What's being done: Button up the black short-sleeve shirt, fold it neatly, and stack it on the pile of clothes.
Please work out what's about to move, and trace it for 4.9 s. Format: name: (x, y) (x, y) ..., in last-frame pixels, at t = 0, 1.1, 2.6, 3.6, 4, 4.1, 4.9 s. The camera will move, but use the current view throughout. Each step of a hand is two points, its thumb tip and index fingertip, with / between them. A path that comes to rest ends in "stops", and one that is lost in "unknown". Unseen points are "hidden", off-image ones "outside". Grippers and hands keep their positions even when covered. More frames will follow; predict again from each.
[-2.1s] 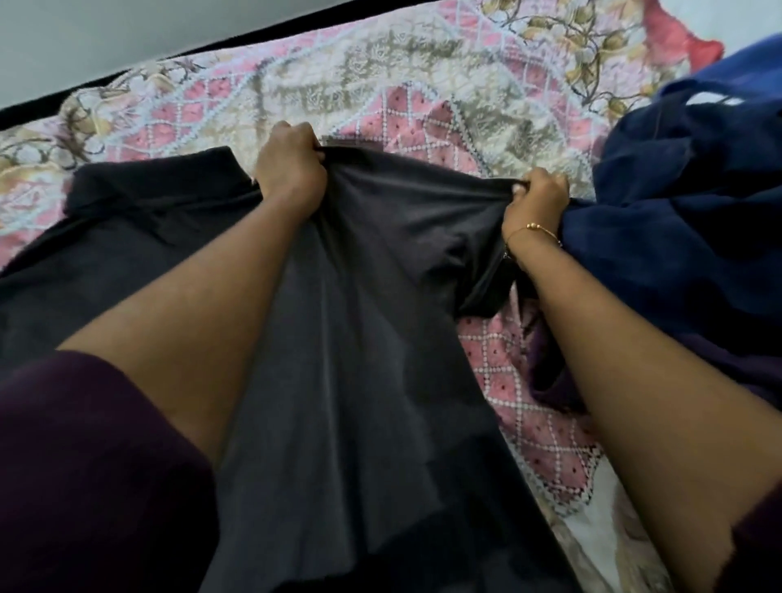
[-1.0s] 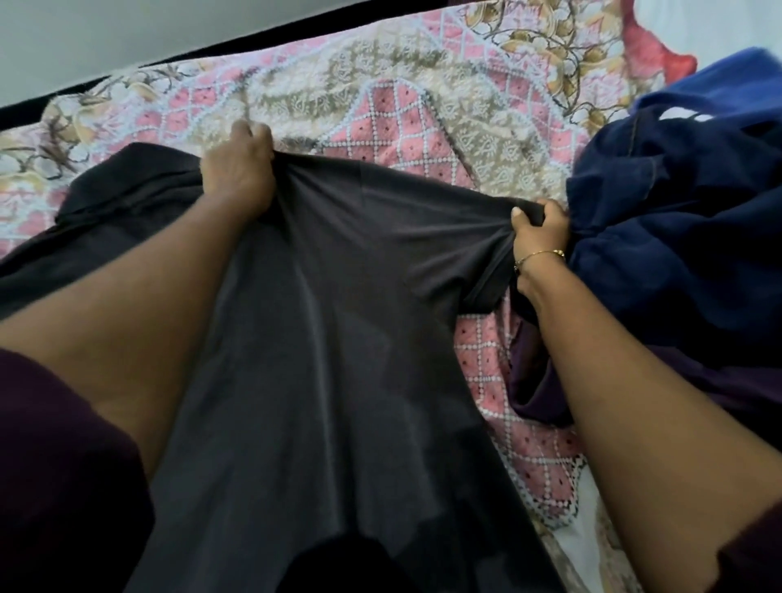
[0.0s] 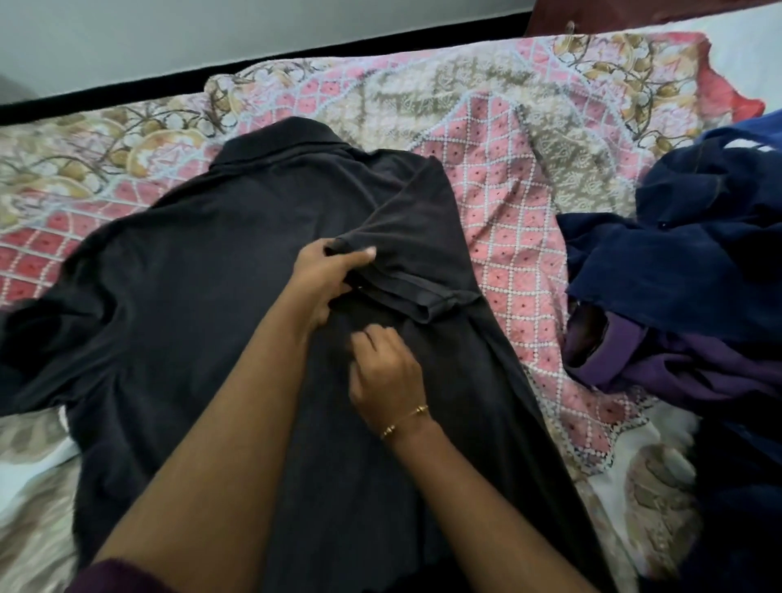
black short-sleeve polo shirt: (312, 410) (302, 451) (302, 520) (301, 487) (250, 441) (250, 444) (304, 464)
left hand: (357, 241)/(355, 242) (289, 281)/(250, 252) (357, 333)/(338, 298) (333, 317)/(308, 334) (369, 383)/(344, 377) (367, 393)/(351, 382) (300, 276)/(302, 308)
right hand: (361, 350)/(357, 344) (380, 373)/(397, 346) outside (354, 508)/(395, 499) outside outside (367, 347)/(380, 311)

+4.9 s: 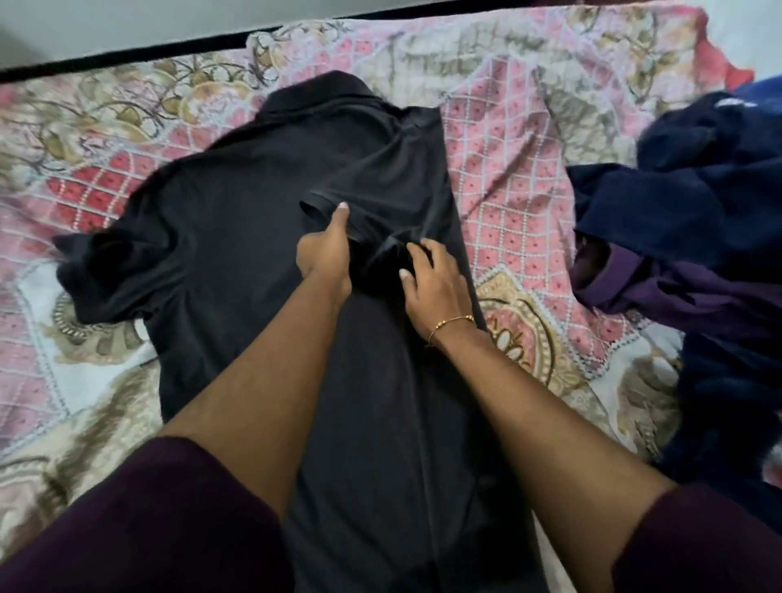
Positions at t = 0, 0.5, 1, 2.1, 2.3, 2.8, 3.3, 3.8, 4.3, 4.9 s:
black short-sleeve polo shirt: (348, 367) (326, 337) (334, 346) (294, 344) (296, 343) (292, 335) (291, 344) (322, 324) (372, 330) (359, 330)
left hand: (346, 206)/(347, 235) (271, 193)/(269, 197) (77, 268)/(46, 303) (103, 236)/(84, 252) (82, 267)/(52, 261) (55, 281)/(52, 257) (63, 289)/(32, 262) (281, 248)/(272, 170) (380, 250)/(384, 220) (225, 158)/(232, 140)
right hand: (403, 268)/(412, 241) (339, 240)/(365, 213) (176, 248)/(172, 216) (158, 261)/(131, 222) (117, 255)/(98, 230) (103, 188)/(98, 184) (142, 235)/(156, 203) (268, 125)/(225, 161) (364, 186)/(369, 173) (387, 182)/(392, 189)

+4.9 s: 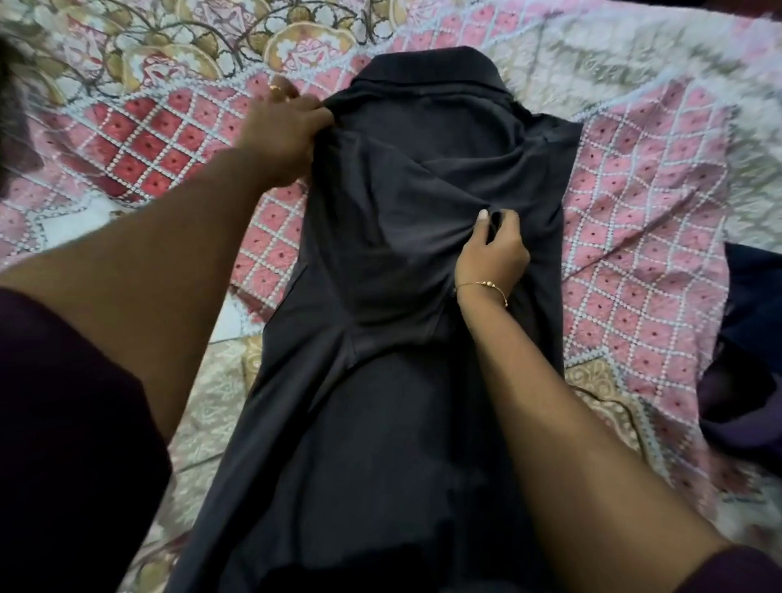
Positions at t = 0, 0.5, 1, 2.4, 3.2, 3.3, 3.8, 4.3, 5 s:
black short-sleeve polo shirt: (409, 373) (413, 363) (410, 366) (417, 387) (398, 431) (392, 452) (391, 517) (430, 497) (442, 532)
left hand: (310, 126)/(323, 105) (340, 115)/(321, 117) (311, 117)/(289, 105) (282, 280)/(265, 242) (203, 586)/(193, 568) outside outside outside outside
right hand: (499, 210)/(499, 217) (496, 216)/(500, 228) (474, 223)/(489, 225) (438, 211)/(452, 183) (299, 361)/(302, 385) (318, 360)/(318, 398) (329, 425)/(346, 409) (394, 498)/(407, 454) outside

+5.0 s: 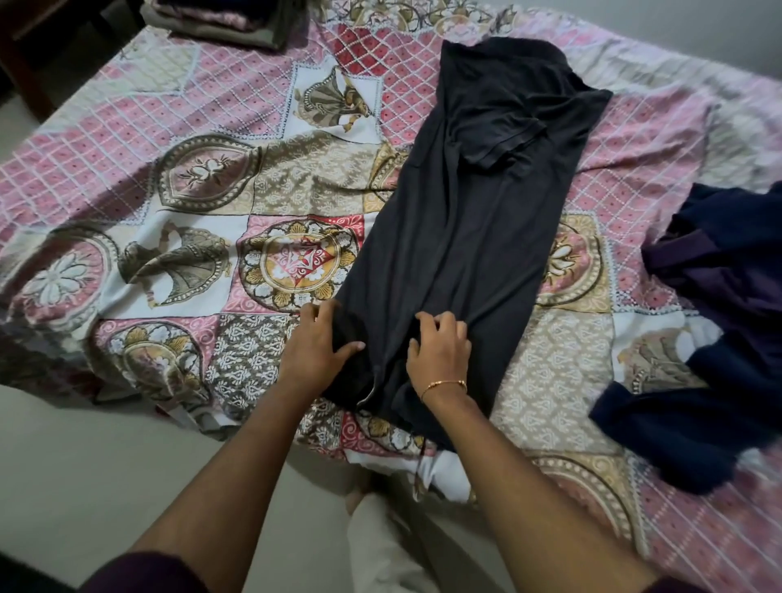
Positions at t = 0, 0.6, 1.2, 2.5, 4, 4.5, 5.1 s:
black short-sleeve polo shirt: (470, 220) (471, 229) (489, 205) (481, 179) (498, 131) (505, 128) (515, 95)
left hand: (363, 347)/(335, 306) (340, 349)/(348, 345) (412, 219)/(415, 220) (373, 213)/(402, 189) (399, 139)/(402, 123) (417, 147)/(445, 135) (453, 87)/(448, 98)
right hand: (415, 350)/(422, 321) (460, 382)/(501, 362) (553, 272)/(536, 282) (562, 305)/(546, 269) (584, 233)/(586, 205) (579, 184)/(564, 179) (577, 119)/(581, 145)

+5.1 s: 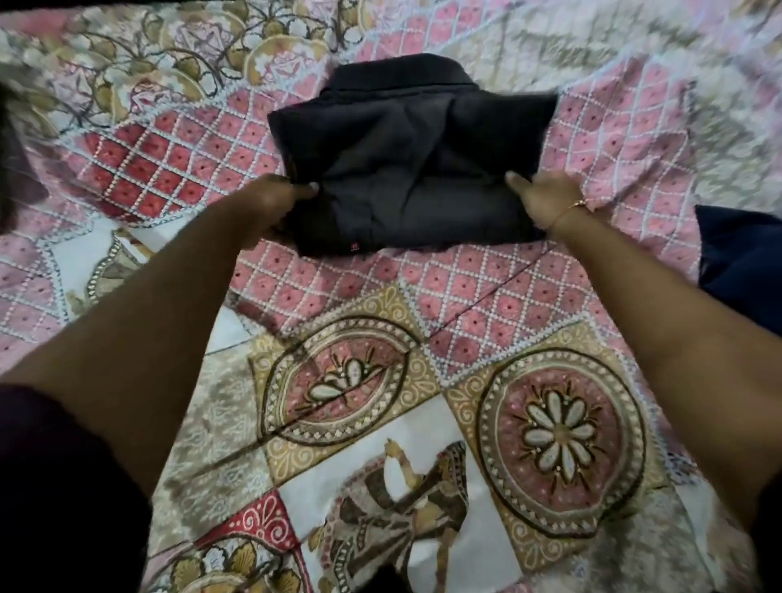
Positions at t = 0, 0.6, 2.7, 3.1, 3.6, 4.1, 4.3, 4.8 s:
black short-sleeve polo shirt: (413, 165) (402, 130) (504, 362) (534, 355) (607, 425) hidden hidden hidden
left hand: (316, 186)/(316, 196) (257, 86)/(268, 113) (575, 345)/(586, 322) (454, 264)/(428, 267) (457, 334)/(484, 367) unknown
right hand: (511, 171)/(524, 193) (518, 79)/(530, 80) (632, 369)/(633, 356) (636, 380)/(645, 363) outside/(755, 315) unknown

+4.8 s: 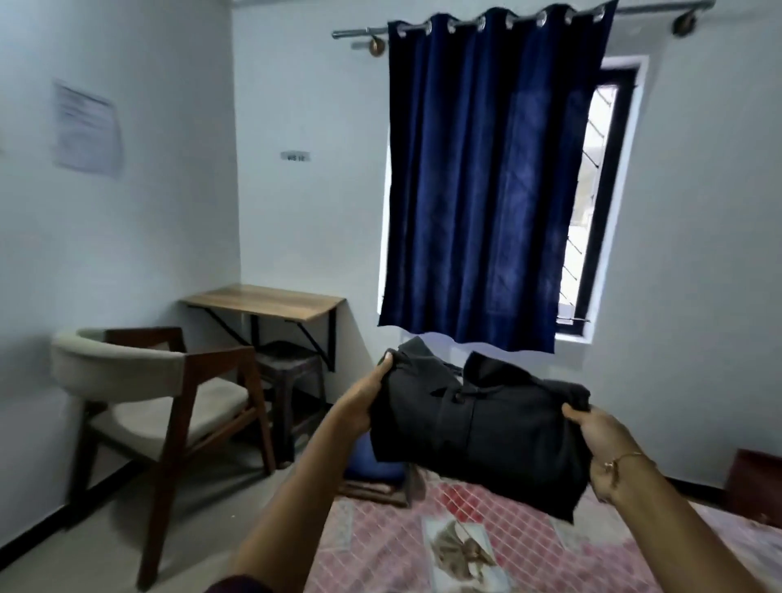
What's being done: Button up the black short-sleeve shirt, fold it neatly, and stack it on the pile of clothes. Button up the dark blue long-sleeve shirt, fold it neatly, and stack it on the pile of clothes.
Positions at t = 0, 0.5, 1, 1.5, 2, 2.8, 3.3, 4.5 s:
black short-sleeve polo shirt: (479, 428) (345, 431) (319, 485) (346, 508) (347, 521) (346, 529) (339, 512) hidden
left hand: (395, 354)/(413, 374) (293, 373)/(307, 386) (283, 446)/(290, 455) (312, 480)/(318, 480) (320, 516)/(318, 516) (330, 543)/(320, 536) (345, 530)/(341, 503) outside
right hand: (558, 403)/(550, 398) (404, 412)/(402, 413) (382, 469)/(382, 476) (402, 507)/(407, 510) (396, 522)/(413, 536) (371, 545)/(385, 529) (382, 530)/(398, 510) outside

